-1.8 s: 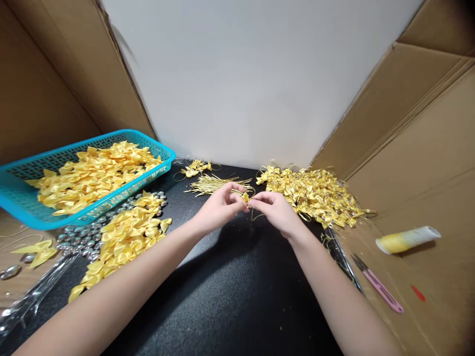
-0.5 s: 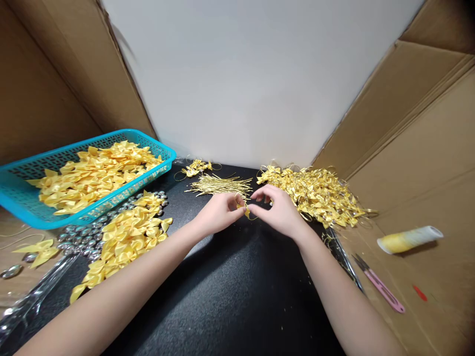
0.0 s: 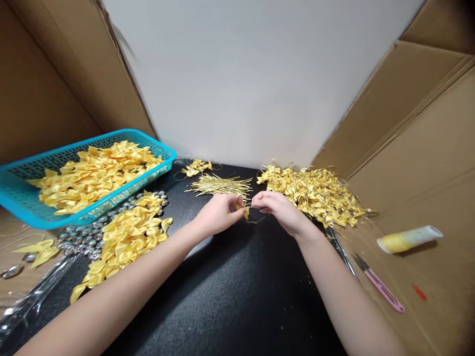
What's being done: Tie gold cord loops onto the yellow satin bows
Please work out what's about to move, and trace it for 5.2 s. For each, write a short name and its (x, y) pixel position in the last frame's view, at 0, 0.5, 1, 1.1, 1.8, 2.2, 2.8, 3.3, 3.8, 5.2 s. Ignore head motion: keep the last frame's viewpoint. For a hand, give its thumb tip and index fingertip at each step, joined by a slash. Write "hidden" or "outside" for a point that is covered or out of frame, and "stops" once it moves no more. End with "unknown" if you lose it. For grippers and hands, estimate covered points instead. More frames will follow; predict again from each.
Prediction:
yellow satin bow with silver bell: (246, 212) (246, 216) (254, 233) (253, 237) (250, 239) (247, 245) (250, 240) (251, 239) (251, 236) (248, 251)
thin gold cord: (255, 219) (259, 202) (268, 215) (269, 219) (281, 231) (274, 224) (267, 198) (258, 231) (257, 213) (253, 230)
left hand: (244, 211)/(243, 214) (245, 215)/(243, 218) (255, 230)/(253, 235) (254, 234)/(252, 237) (262, 240)/(261, 240) (253, 240)/(251, 244) (255, 194)/(252, 218) (263, 226)/(270, 226) (262, 219)/(264, 232) (257, 235)/(261, 252)
right hand: (255, 203)/(256, 208) (291, 174)/(289, 187) (316, 170)/(309, 180) (321, 173)/(317, 181) (313, 190)/(307, 192) (344, 170)/(339, 172) (318, 181)/(314, 181) (262, 234)/(259, 235) (250, 201)/(249, 200) (257, 231)/(252, 232)

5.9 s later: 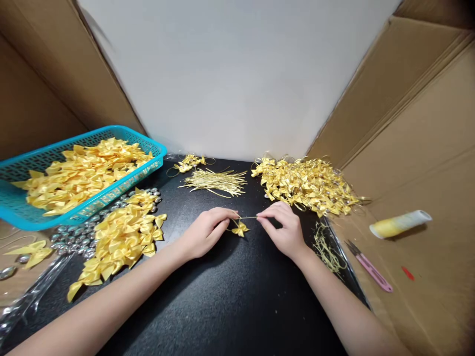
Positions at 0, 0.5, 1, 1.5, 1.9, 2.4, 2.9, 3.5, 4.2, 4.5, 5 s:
yellow satin bow with silver bell: (240, 228) (239, 224) (243, 220) (242, 226) (241, 226) (242, 225) (242, 224) (240, 227) (247, 240) (248, 245) (247, 246)
thin gold cord: (247, 218) (251, 213) (253, 212) (253, 215) (256, 225) (248, 217) (247, 217) (250, 224) (253, 231) (256, 223) (254, 237)
right hand: (260, 217)/(258, 221) (268, 211)/(267, 216) (264, 214)/(263, 219) (266, 213)/(266, 217) (269, 237)/(269, 238) (247, 223)/(248, 224) (250, 221)/(249, 224) (258, 226)/(258, 230) (258, 236)/(257, 241) (252, 246)/(250, 249) (259, 237)/(258, 243)

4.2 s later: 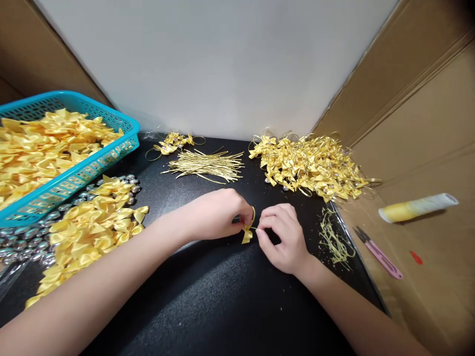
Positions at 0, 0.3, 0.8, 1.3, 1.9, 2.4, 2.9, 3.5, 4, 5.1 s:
yellow satin bow with silver bell: (246, 233) (248, 238) (247, 241) (247, 234) (245, 237) (245, 232) (245, 232) (256, 240) (253, 241) (252, 239)
thin gold cord: (253, 223) (256, 214) (255, 230) (257, 226) (261, 226) (256, 220) (257, 221) (264, 219) (265, 218) (260, 220)
left hand: (239, 224)/(245, 232) (243, 225)/(242, 233) (246, 227)/(252, 231) (252, 221)/(258, 221) (256, 231)/(253, 236) (240, 223)/(237, 225) (234, 241)/(234, 242) (249, 247)/(247, 255) (241, 239)/(251, 245) (260, 224)/(260, 222)
right hand: (260, 229)/(259, 235) (253, 241)/(251, 244) (261, 229)/(260, 237) (264, 227)/(266, 234) (270, 217)/(271, 225) (271, 214)/(273, 223) (271, 215)/(273, 224) (270, 215)/(273, 224) (270, 215)/(273, 224) (268, 217)/(269, 225)

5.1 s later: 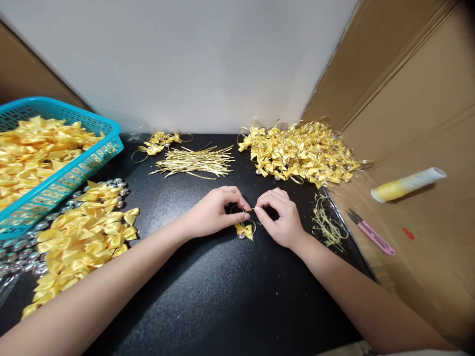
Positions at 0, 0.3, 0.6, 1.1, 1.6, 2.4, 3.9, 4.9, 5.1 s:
yellow satin bow with silver bell: (244, 230) (245, 231) (245, 231) (247, 234) (247, 237) (250, 244) (253, 254) stops
thin gold cord: (251, 212) (251, 210) (250, 211) (252, 211) (256, 208) (260, 207) (253, 235) stops
left hand: (250, 216)/(251, 214) (248, 217)/(246, 221) (244, 218)/(244, 222) (246, 221)/(253, 211) (247, 223)/(254, 230) (250, 228)/(256, 233) (250, 239)/(244, 232) (250, 244)/(247, 240) (249, 244)/(246, 241)
right hand: (258, 208)/(260, 215) (258, 207)/(260, 214) (259, 205)/(261, 213) (262, 201)/(264, 209) (265, 196)/(267, 205) (270, 193)/(271, 201) (257, 228)/(266, 226) (255, 228)/(265, 228) (256, 229)/(258, 231)

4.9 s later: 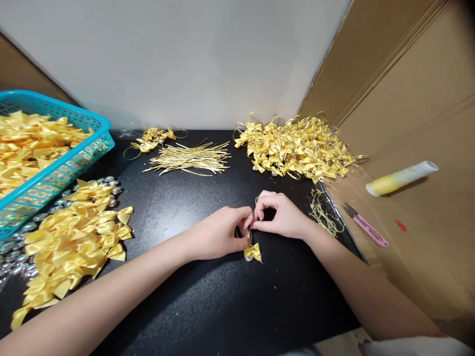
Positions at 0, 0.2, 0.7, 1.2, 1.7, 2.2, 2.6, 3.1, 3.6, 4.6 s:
yellow satin bow with silver bell: (252, 252) (252, 252) (252, 253) (253, 253) (254, 256) (256, 259) (257, 261) (258, 262) (257, 257) (247, 229)
thin gold cord: (251, 230) (251, 230) (249, 232) (249, 230) (250, 230) (251, 236) (253, 237) (254, 238) (253, 236) (244, 217)
left hand: (247, 240)/(245, 236) (247, 240)/(243, 237) (244, 241)/(238, 236) (245, 244)/(242, 236) (246, 246)/(241, 236) (248, 248)/(245, 241) (249, 247)/(247, 243) (251, 248)/(249, 245) (251, 245)/(248, 242) (246, 221)/(242, 216)
right hand: (252, 224)/(262, 223) (253, 225)/(255, 227) (254, 225)/(250, 232) (253, 222)/(253, 225) (255, 219)/(253, 222) (255, 218)/(253, 221) (255, 218)/(254, 220) (255, 218)/(255, 220) (255, 215)/(256, 217) (251, 225)/(247, 229)

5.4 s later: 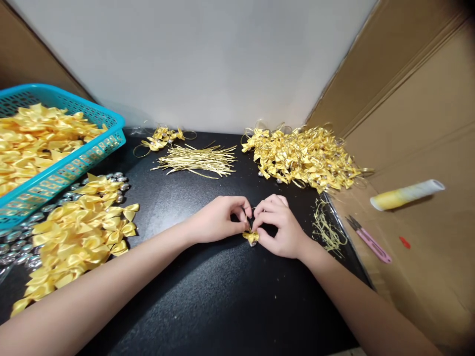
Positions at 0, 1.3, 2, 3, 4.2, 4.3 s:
thin gold cord: (250, 222) (249, 225) (249, 221) (250, 215) (264, 209) (264, 209)
pink thread snips: (370, 240) (370, 240) (370, 240) (370, 240) (326, 232) (286, 236)
left hand: (248, 227)/(251, 222) (241, 227)/(243, 234) (248, 223)/(239, 227) stops
right hand: (257, 229)/(256, 235) (250, 230)/(249, 233) (252, 232)/(251, 235) (249, 231)/(252, 236) (327, 233)/(323, 236) (292, 233)/(290, 236)

